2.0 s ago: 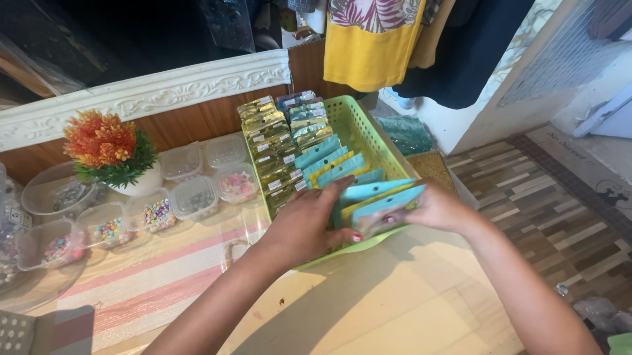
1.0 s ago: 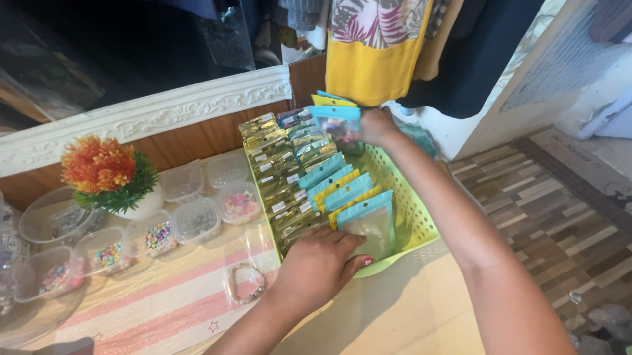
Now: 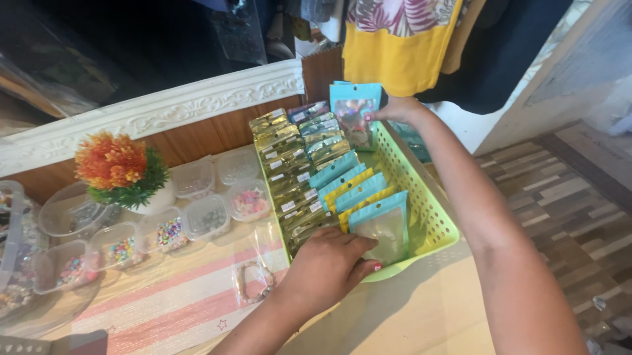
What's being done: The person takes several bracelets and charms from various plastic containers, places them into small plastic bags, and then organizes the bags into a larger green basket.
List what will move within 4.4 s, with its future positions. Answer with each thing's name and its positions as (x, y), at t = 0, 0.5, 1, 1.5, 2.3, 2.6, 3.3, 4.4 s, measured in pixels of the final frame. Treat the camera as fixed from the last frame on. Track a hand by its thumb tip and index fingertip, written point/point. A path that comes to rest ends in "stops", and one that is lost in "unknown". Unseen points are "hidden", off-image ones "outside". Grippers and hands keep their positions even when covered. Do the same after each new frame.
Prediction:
bunch of blue and yellow pouches with colorful beads: (354, 114) (355, 120) (335, 94) stops
bunch of blue and yellow pouches with pale bracelet: (380, 228) (380, 228) (389, 247) (389, 257) (381, 134) (365, 134) (384, 123) (379, 112)
left hand: (378, 270)/(372, 249) (377, 281)/(370, 250) (356, 259)/(337, 210) (346, 262)/(345, 218) (347, 261)/(350, 226) (351, 260)/(350, 225) (348, 109)/(353, 103) (341, 116)/(344, 106)
right hand: (366, 122)/(370, 97) (378, 138)/(385, 106) (400, 242)/(380, 210) (393, 253)/(374, 230) (387, 122)/(387, 98) (371, 119)/(356, 113) (376, 134)/(381, 111) (374, 158)/(353, 158)

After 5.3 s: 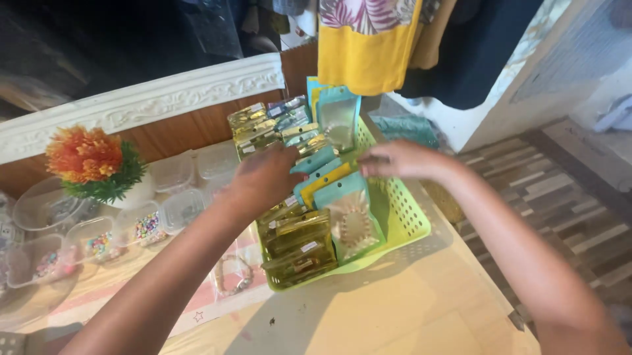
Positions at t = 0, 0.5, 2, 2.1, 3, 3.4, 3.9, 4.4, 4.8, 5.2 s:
bunch of blue and yellow pouches with pink bead bracelet: (349, 215) (352, 223) (341, 134) (347, 125) (326, 125) stops
bunch of gold pouches with a blue pouch: (314, 157) (314, 157) (314, 157) (314, 157) (338, 195) (341, 203) (377, 214) (362, 158) (354, 150) (357, 148)
left hand: (304, 178)/(295, 161) (329, 184)/(315, 175) (330, 114)/(334, 111) (333, 112)/(337, 105) (320, 172)/(308, 153) (323, 190)/(324, 178) (357, 209)/(369, 196) (347, 140)/(356, 132) (343, 134)/(350, 126) (340, 146)/(340, 119)
right hand: (364, 174)/(358, 162) (364, 219)/(354, 197) (362, 142)/(370, 121) (353, 167)/(342, 156) (353, 185)/(352, 161) (358, 214)/(348, 173) (386, 222)/(387, 187) (373, 206)/(366, 190) (353, 186)/(346, 181) (360, 179)/(347, 181)

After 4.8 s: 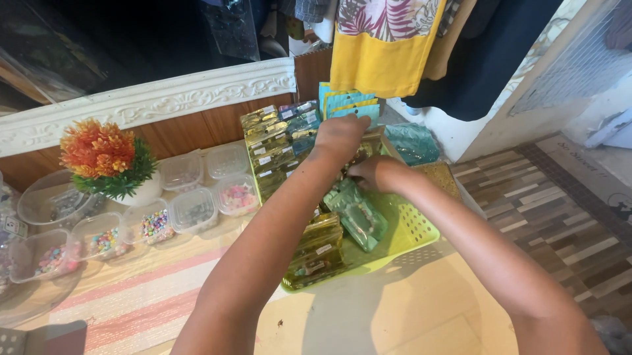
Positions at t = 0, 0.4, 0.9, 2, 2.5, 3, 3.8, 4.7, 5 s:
bunch of gold pouches with a blue pouch: (367, 150) (370, 147) (363, 147) (362, 135) stops
green pouch with bead bracelet: (357, 215) (357, 215) (357, 215) (340, 186) (334, 182) (336, 165) (333, 182) (334, 179) (330, 184)
gold pouch with clear front: hidden hidden (331, 189) (336, 150) (370, 171) (377, 165) (368, 158) stops
left hand: (355, 133)/(363, 126) (352, 145)/(354, 118) (332, 133)/(345, 120) (312, 130)/(313, 128) (324, 163)/(316, 135) (334, 174)/(325, 133) (318, 160)/(329, 133) (325, 175)/(325, 149) (324, 170)/(333, 139)
right hand: (361, 186)/(355, 181) (368, 179)/(355, 181) (363, 182)/(352, 179) (341, 170)/(342, 153) (356, 167)/(365, 149) (340, 211)/(332, 198) (379, 186)/(377, 188) (373, 210)/(342, 212) (363, 208)/(334, 208)

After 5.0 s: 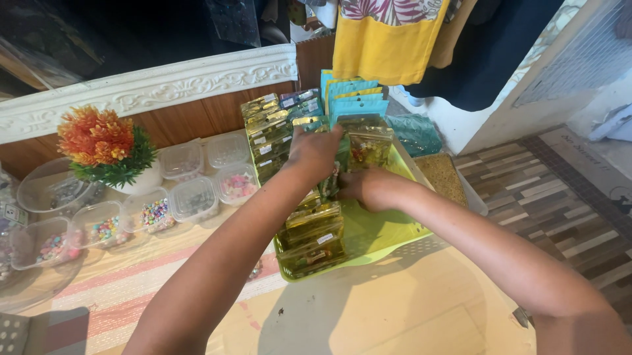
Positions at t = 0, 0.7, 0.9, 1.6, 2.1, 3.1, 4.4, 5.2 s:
clear bag with beaded bracelet: (256, 268) (256, 268) (256, 268) (256, 268) (256, 268) (237, 275) (378, 161) (375, 160)
left hand: (326, 161)/(335, 131) (322, 168)/(338, 138) (329, 156)/(345, 141) (320, 164)/(341, 141) (363, 185)/(359, 151) (239, 245)/(231, 232) (333, 182)/(319, 145) (354, 139)/(363, 126)
right hand: (365, 201)/(336, 200) (339, 186)/(340, 160) (347, 192)/(353, 178) (372, 190)/(372, 187) (359, 213)/(350, 201) (361, 214)/(351, 205) (402, 159)/(397, 157) (395, 170)/(393, 161)

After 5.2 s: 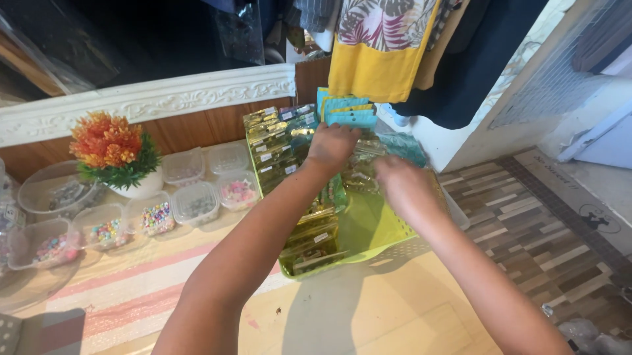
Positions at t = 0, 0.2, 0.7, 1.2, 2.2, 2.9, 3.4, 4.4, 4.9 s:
clear bag with beaded bracelet: (363, 170) (361, 170) (358, 166) (358, 179) (360, 175) (355, 173) (332, 190) stops
left hand: (344, 150)/(352, 139) (354, 160)/(353, 141) (317, 194)/(313, 167) (317, 270)/(259, 223) (311, 258)/(293, 202) (270, 245)/(267, 211) (230, 267)/(220, 233) (217, 267)/(212, 248) (220, 265)/(215, 247)
right hand: (382, 178)/(380, 170) (379, 196)/(380, 200) (375, 194)/(373, 197) (327, 205)/(327, 199) (378, 212)/(374, 210) (369, 192)/(363, 193) (358, 188)/(351, 182) outside outside

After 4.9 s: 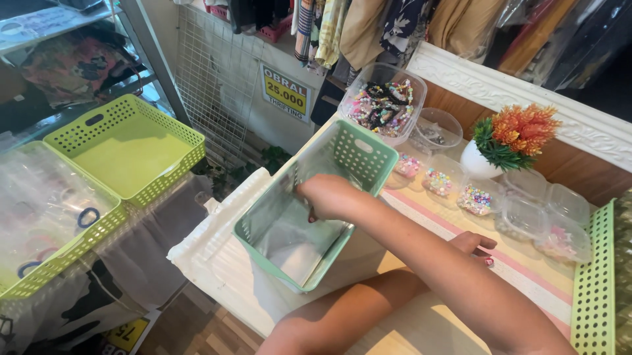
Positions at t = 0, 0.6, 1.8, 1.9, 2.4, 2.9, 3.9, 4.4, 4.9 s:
small empty clear plastic bag: (301, 215) (310, 198) (480, 195) (488, 194) (486, 202) (485, 209) (471, 221) (452, 192) hidden
left hand: (492, 264)/(494, 246) (487, 262)/(489, 244) (464, 186)/(459, 173) (460, 189)/(456, 177) (469, 202)/(464, 184) (476, 207)/(473, 190) (460, 203)/(460, 212) (441, 195)/(439, 198) (444, 199)/(445, 189)
right hand: (314, 222)/(308, 202) (319, 196)/(311, 186) (498, 210)/(492, 194) (502, 210)/(519, 176) (500, 203)/(506, 194) (493, 212)/(499, 207) (485, 227)/(472, 228) (457, 192)/(472, 189) (370, 104)/(364, 93)

